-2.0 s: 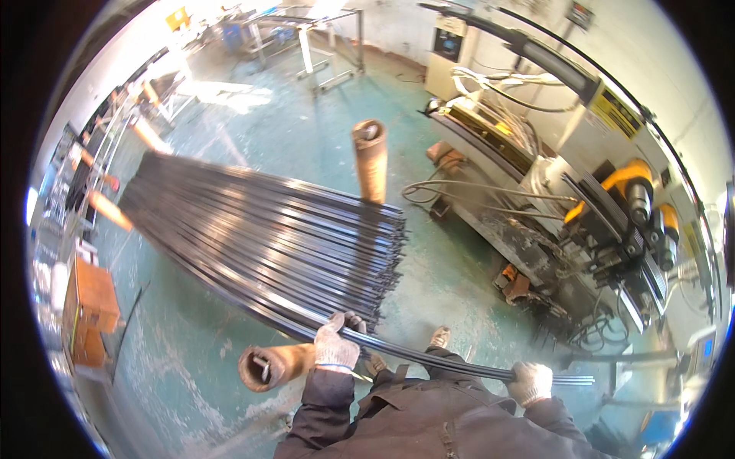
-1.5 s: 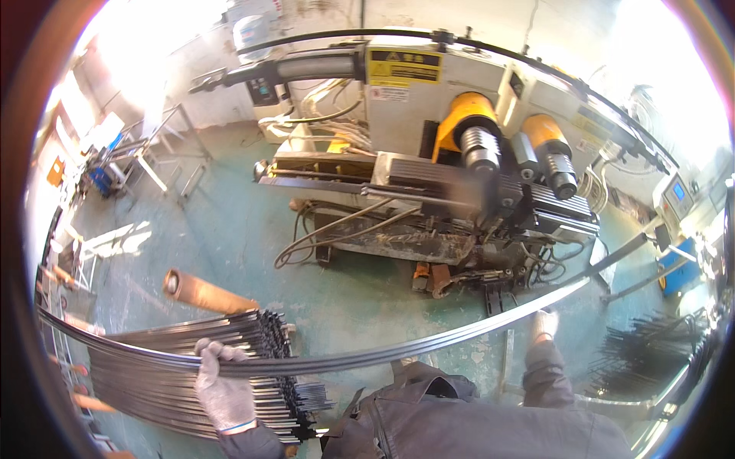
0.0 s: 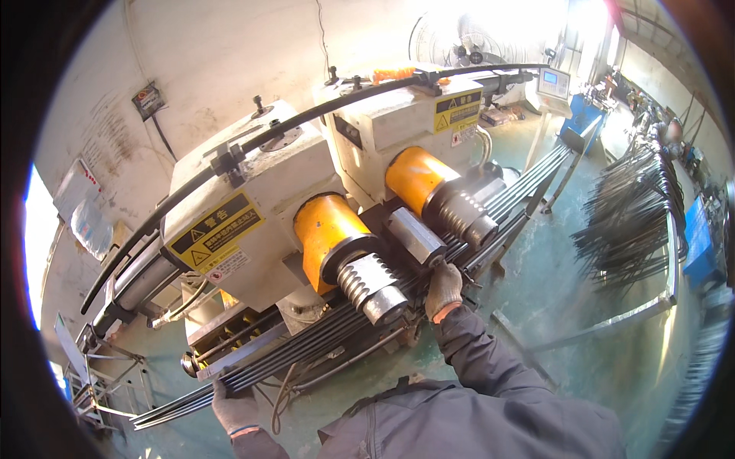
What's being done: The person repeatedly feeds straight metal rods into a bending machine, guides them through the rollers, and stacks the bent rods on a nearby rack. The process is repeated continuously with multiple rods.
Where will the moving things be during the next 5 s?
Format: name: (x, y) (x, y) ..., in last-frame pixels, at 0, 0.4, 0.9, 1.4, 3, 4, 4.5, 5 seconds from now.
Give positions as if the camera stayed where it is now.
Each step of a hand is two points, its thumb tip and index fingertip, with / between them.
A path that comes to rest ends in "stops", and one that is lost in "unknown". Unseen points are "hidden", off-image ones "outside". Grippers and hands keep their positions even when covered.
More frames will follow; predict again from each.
bundle of dark metal rods: (411, 287) (416, 280) (419, 292) (433, 258) (459, 282) (403, 268) (398, 272) (444, 304)
left hand: (213, 378)/(221, 368) (234, 372)/(245, 360) (231, 373)/(240, 362) (207, 393)/(215, 381) (266, 407)/(266, 401) (250, 388)/(260, 379) (183, 381)/(198, 358) (195, 249)/(191, 254)
right hand: (437, 254)/(429, 262) (440, 263)/(430, 270) (457, 300)/(450, 302) (455, 322)/(457, 329) (453, 336)/(454, 336) outside (455, 295)/(448, 284) (442, 247)/(433, 247)

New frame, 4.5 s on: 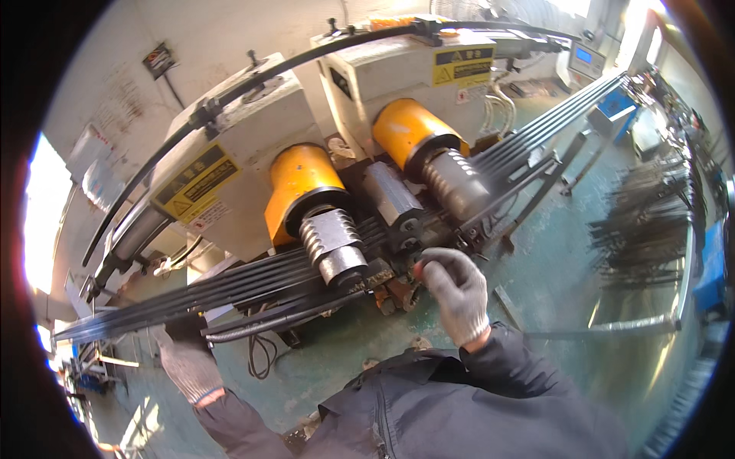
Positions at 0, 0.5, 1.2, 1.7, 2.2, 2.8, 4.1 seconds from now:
bundle of dark metal rods: (381, 233) (386, 277) (398, 262) (397, 267) (401, 262) (409, 256) (406, 246)
left hand: (157, 325)/(174, 304) (151, 200)/(152, 205) (285, 107)/(274, 103) (273, 38)/(250, 23) (267, 30)/(241, 24) (254, 94)/(252, 86) (207, 160)/(219, 127)
right hand: (429, 267)/(425, 253) (429, 210)/(422, 209) (412, 211)/(408, 210) (404, 214)/(401, 214) (399, 217)/(396, 216) (395, 218)/(393, 217) (407, 214)/(405, 213)

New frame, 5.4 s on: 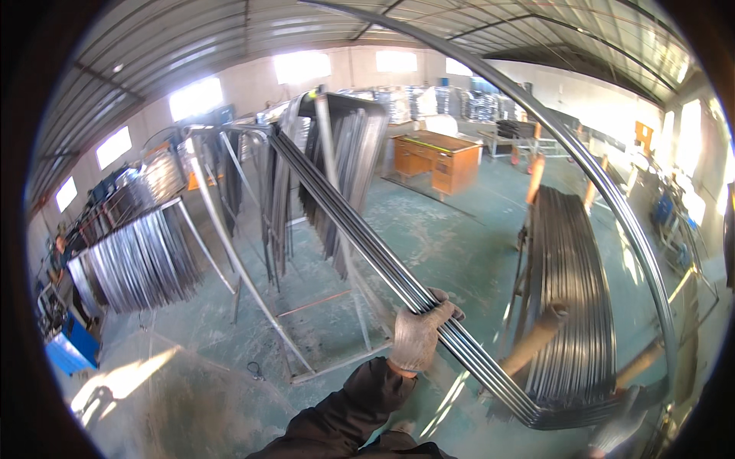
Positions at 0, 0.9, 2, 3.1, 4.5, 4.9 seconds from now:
bundle of dark metal rods: (597, 413) (265, 165) hidden hidden hidden hidden
left hand: (449, 306)/(446, 299) (247, 199)/(251, 194) (479, 307)/(481, 310) (547, 360)/(544, 364) unknown
right hand: (640, 387)/(635, 386) (259, 156)/(262, 149) (517, 378)/(547, 378) (551, 372)/(551, 385) unknown

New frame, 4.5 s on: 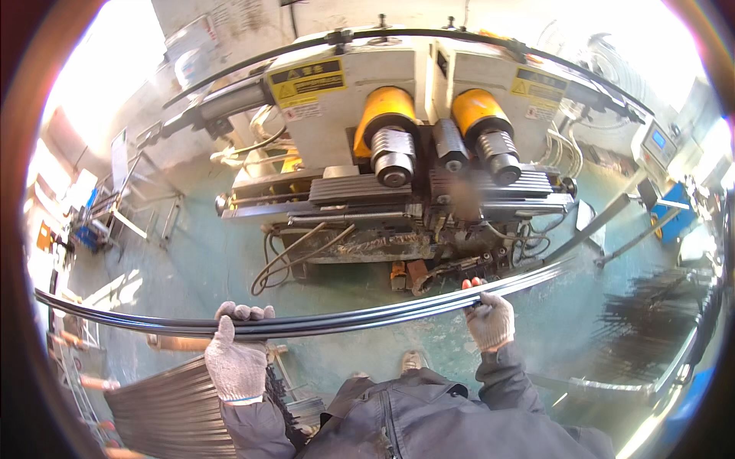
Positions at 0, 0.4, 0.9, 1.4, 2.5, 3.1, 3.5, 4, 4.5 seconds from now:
bundle of dark metal rods: (373, 317) (402, 249) (433, 202) (440, 198) (438, 198) (468, 176) (468, 174) (370, 184) (459, 177)
left hand: (218, 322)/(227, 305) (184, 240)/(193, 240) (242, 202)/(255, 203) (231, 198)/(244, 194) (240, 190)/(251, 189) (251, 199)/(263, 194) (182, 217)/(189, 211) (166, 212)/(167, 210) (156, 215)/(166, 213)
right hand: (490, 295)/(486, 282) (507, 234)/(503, 235) (471, 190)/(465, 190) (465, 185)/(458, 188) (456, 187)/(451, 193) (476, 219)/(478, 219) (457, 285)/(456, 290) (402, 292)/(402, 301) (397, 293)/(406, 300)

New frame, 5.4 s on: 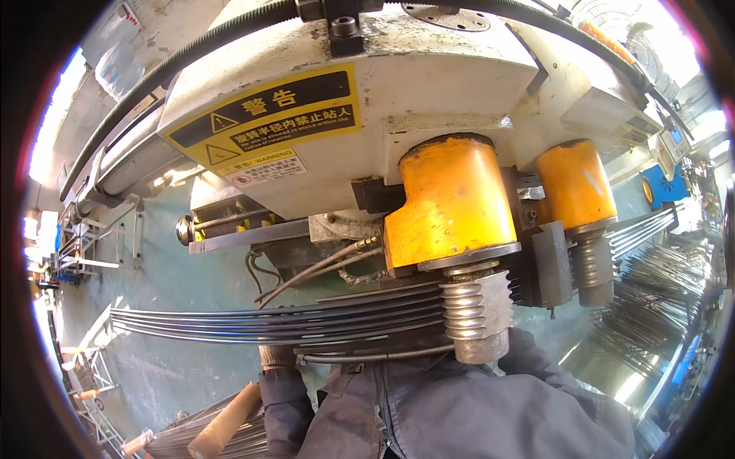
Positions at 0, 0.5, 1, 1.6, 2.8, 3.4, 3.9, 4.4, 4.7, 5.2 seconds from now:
bundle of dark metal rods: (523, 281) (515, 261) (480, 233) (513, 289) (545, 333) (543, 327) (545, 330) (540, 315) (540, 315) (552, 314)
left hand: (266, 315)/(278, 306) (286, 321)/(287, 311) (239, 309)/(241, 296) (106, 300)/(109, 268) unknown
right hand: (470, 320)/(468, 311) (465, 337)/(467, 339) (519, 313)/(517, 300) (546, 258)/(535, 243) (536, 253)/(535, 240) (528, 259)/(535, 236) (536, 251)/(534, 238) (523, 244)/(523, 236) (519, 250)/(523, 233) (525, 251)/(522, 241)

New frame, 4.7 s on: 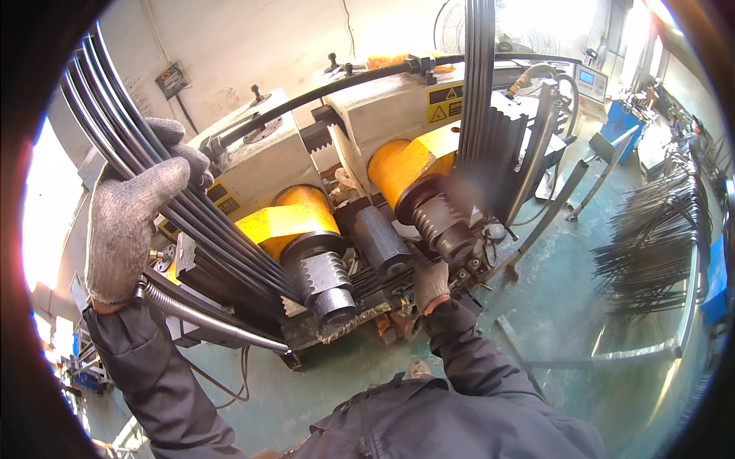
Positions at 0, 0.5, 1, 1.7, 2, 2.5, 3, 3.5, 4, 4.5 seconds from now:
bundle of dark metal rods: (377, 279) (381, 272) (385, 276) outside outside hidden hidden hidden hidden hidden
left hand: (176, 167)/(172, 134) (175, 169)/(173, 140) (182, 160)/(177, 138) outside unknown
right hand: (409, 255)/(405, 240) (406, 252)/(403, 246) (403, 259)/(400, 248) (428, 352)/(425, 352) outside unknown

